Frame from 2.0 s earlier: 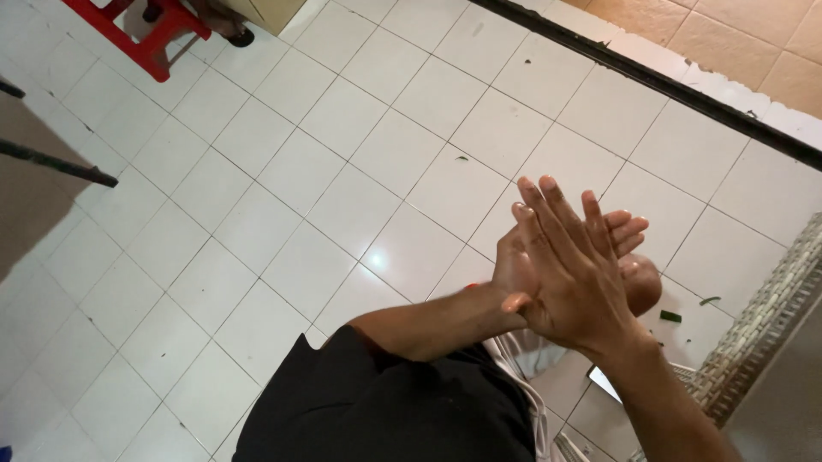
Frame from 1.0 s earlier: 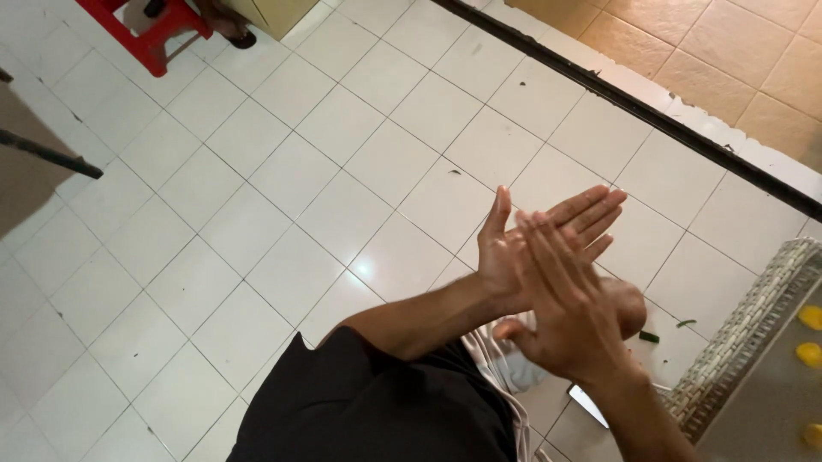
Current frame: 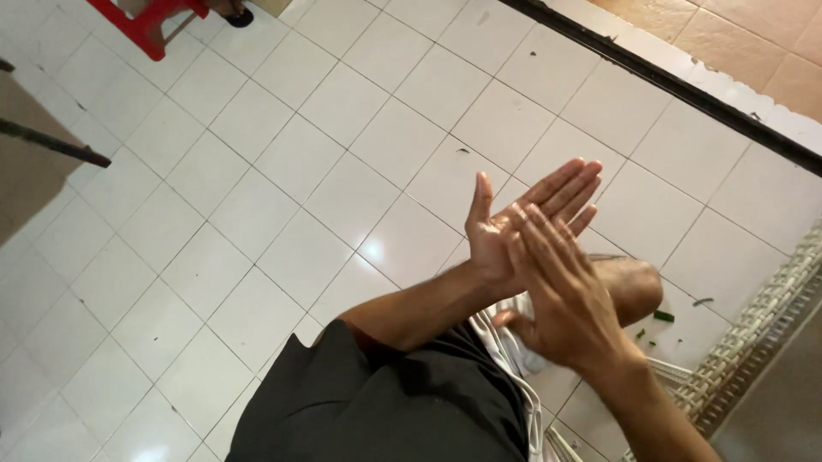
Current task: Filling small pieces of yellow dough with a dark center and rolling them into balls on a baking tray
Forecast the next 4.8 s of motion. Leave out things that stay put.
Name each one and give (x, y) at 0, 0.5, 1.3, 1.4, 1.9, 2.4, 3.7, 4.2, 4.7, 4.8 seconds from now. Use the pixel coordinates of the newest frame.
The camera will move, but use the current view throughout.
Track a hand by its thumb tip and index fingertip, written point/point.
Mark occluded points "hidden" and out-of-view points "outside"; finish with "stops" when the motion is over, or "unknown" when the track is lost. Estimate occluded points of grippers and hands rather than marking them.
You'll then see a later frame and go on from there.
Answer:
yellow dough ball: hidden hidden (526, 238) hidden hidden hidden hidden (507, 246) (532, 248) (538, 249)
left hand: (482, 175)/(581, 172) (494, 202)/(605, 197) (474, 161)/(563, 147) (482, 172)/(565, 162) (531, 180)/(636, 198) (531, 177)/(631, 191) (453, 175)/(566, 165) (440, 184)/(551, 165) (497, 195)/(613, 192) (482, 178)/(598, 166)
right hand: (497, 313)/(509, 226) (495, 309)/(507, 223) (512, 319)/(529, 228) (497, 332)/(506, 241) (544, 313)/(562, 233) (514, 348)/(537, 258) (476, 355)/(477, 252) (491, 335)/(514, 245) (494, 338)/(519, 249) (498, 344)/(537, 253)

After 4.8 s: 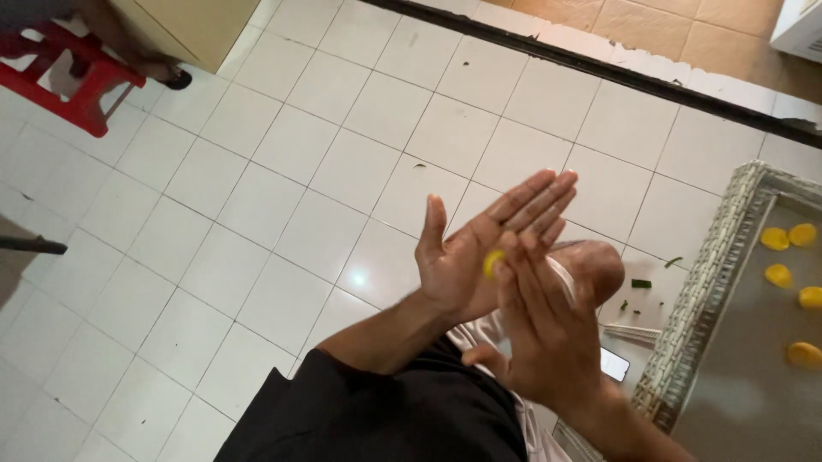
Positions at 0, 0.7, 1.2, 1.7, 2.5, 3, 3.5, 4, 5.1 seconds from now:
yellow dough ball: (495, 263) (517, 253) (533, 246) (500, 247) (504, 255) (506, 260) (503, 259) (501, 259) (618, 219)
left hand: (435, 197)/(547, 178) (473, 209)/(564, 202) (492, 187)/(585, 178) (453, 171)/(559, 174) (507, 208)/(600, 240) (454, 185)/(551, 188) (489, 205)/(593, 227) (453, 177)/(562, 172) (608, 150)/(703, 199)
right hand: (460, 362)/(494, 267) (451, 367)/(486, 276) (501, 325)/(536, 237) (473, 352)/(491, 261) (498, 321)/(519, 248) (502, 348)/(512, 275) (504, 354)/(517, 275) (483, 371)/(493, 282) (550, 289)/(615, 225)

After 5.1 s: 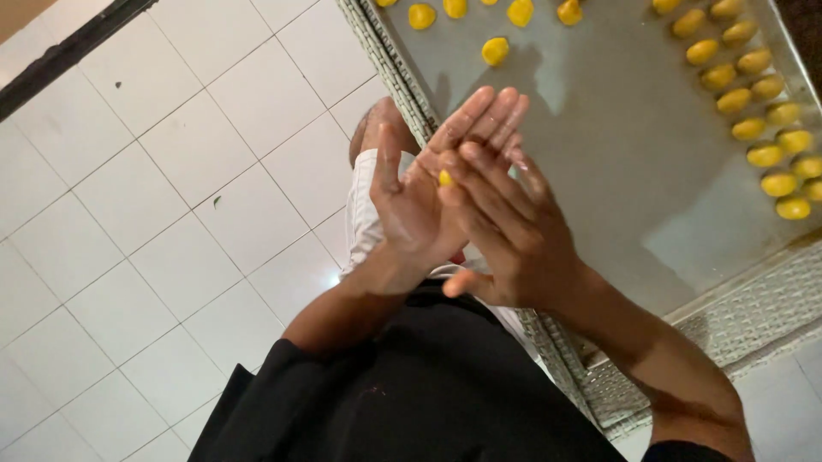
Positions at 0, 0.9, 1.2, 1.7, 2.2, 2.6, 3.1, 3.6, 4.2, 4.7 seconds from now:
yellow dough ball: (447, 178) (574, 195) (504, 196) (564, 193) (580, 220) (574, 220) (598, 230) (590, 239) (588, 235) (582, 223)
left hand: (390, 124)/(492, 98) (499, 153)/(535, 124) (504, 136)/(536, 169) (538, 155)/(592, 156) (562, 171)/(609, 157) (572, 183)/(623, 189) (578, 225)/(600, 222) (574, 227)/(600, 228) (571, 234)/(596, 225) (565, 220)/(595, 209)
right hand: (446, 290)/(449, 188) (652, 211)/(579, 157) (604, 255)/(629, 218) (571, 255)/(600, 233) (557, 228)/(604, 203) (561, 232)/(603, 211) (583, 248)/(638, 223) (562, 249)/(625, 224) (558, 248)/(631, 230) (576, 244)/(635, 253)

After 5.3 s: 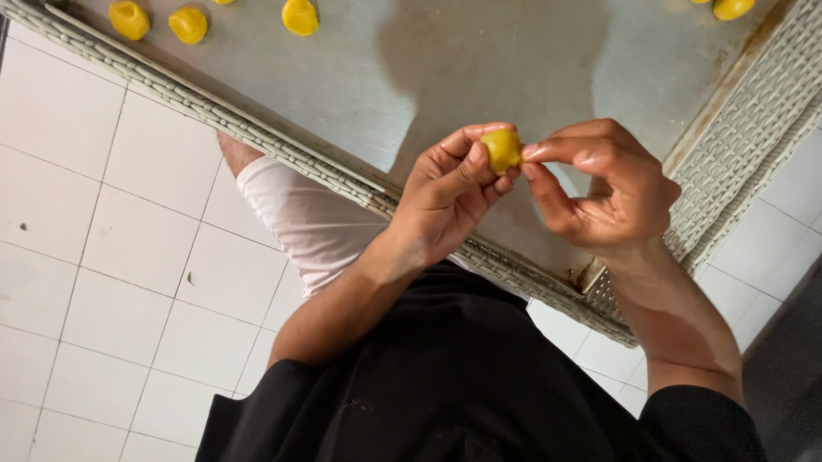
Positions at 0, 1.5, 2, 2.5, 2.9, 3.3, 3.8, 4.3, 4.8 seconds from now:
yellow dough ball: (501, 149) (509, 152) (513, 154) (507, 153) (502, 153) (546, 159) (575, 153) stops
left hand: (481, 149)/(507, 130) (512, 178)/(513, 129) (512, 177)/(515, 131) (481, 151)/(510, 136) (478, 147)/(519, 135) (514, 155)/(553, 136) (553, 175)/(577, 152) (561, 180)/(581, 149) (575, 172)/(601, 141)
right hand: (530, 160)/(577, 153) (524, 155)/(577, 113) (522, 170)/(568, 121) (496, 175)/(533, 138) (500, 172)/(527, 153) (524, 184)/(556, 143) (574, 158)/(586, 124) (588, 153)/(599, 124) (591, 147)/(594, 124)

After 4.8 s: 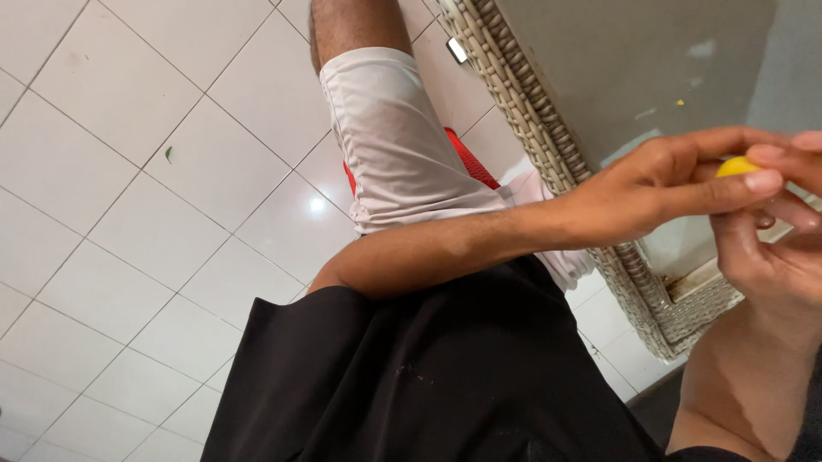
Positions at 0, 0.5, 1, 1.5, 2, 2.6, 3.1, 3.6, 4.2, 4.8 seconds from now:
yellow dough ball: (741, 172) (718, 182) (696, 179) (695, 180) (701, 164) (702, 161) (686, 160) (695, 163) (687, 180) (695, 185)
left hand: (752, 199)/(797, 176) (702, 188)/(729, 165) (693, 172)/(724, 163) (677, 171)/(719, 156) (683, 169)/(722, 132) (670, 169)/(704, 138) (665, 162)/(692, 136) (663, 179)/(695, 138) (668, 179)/(695, 150) (669, 173)/(713, 165)
right hand: (733, 173)/(769, 152) (690, 171)/(743, 161) (646, 183)/(723, 165) (657, 194)/(764, 166) (658, 181)/(771, 168) (679, 183)/(754, 195) (687, 189)/(756, 229) (663, 187)/(764, 189) (635, 192)/(732, 172) (661, 194)/(749, 188)

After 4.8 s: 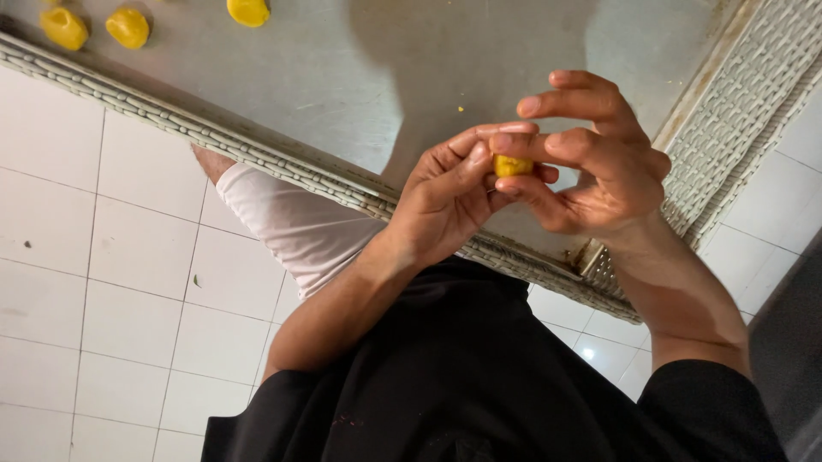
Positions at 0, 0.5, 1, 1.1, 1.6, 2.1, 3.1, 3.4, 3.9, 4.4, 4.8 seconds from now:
yellow dough ball: (512, 160) (505, 163) (504, 156) (509, 151) (499, 156) (493, 150) (491, 140) (492, 138) (496, 139) (486, 136) (497, 129)
left hand: (488, 159)/(523, 135) (489, 162)/(530, 143) (493, 164)/(510, 134) (476, 149)/(511, 127) (492, 175)/(498, 135) (481, 159)/(493, 129) (495, 167)/(487, 128) (498, 164)/(495, 120) (487, 154)/(498, 117) (491, 154)/(499, 116) (482, 137)/(508, 120)
right hand: (494, 178)/(544, 149) (486, 180)/(535, 149) (494, 174)/(530, 141) (505, 180)/(557, 127) (519, 168)/(577, 130) (527, 164)/(581, 129) (503, 152)/(540, 136) (500, 155)/(535, 126) (504, 148)/(542, 106) (494, 158)/(524, 108) (503, 147)/(523, 84)

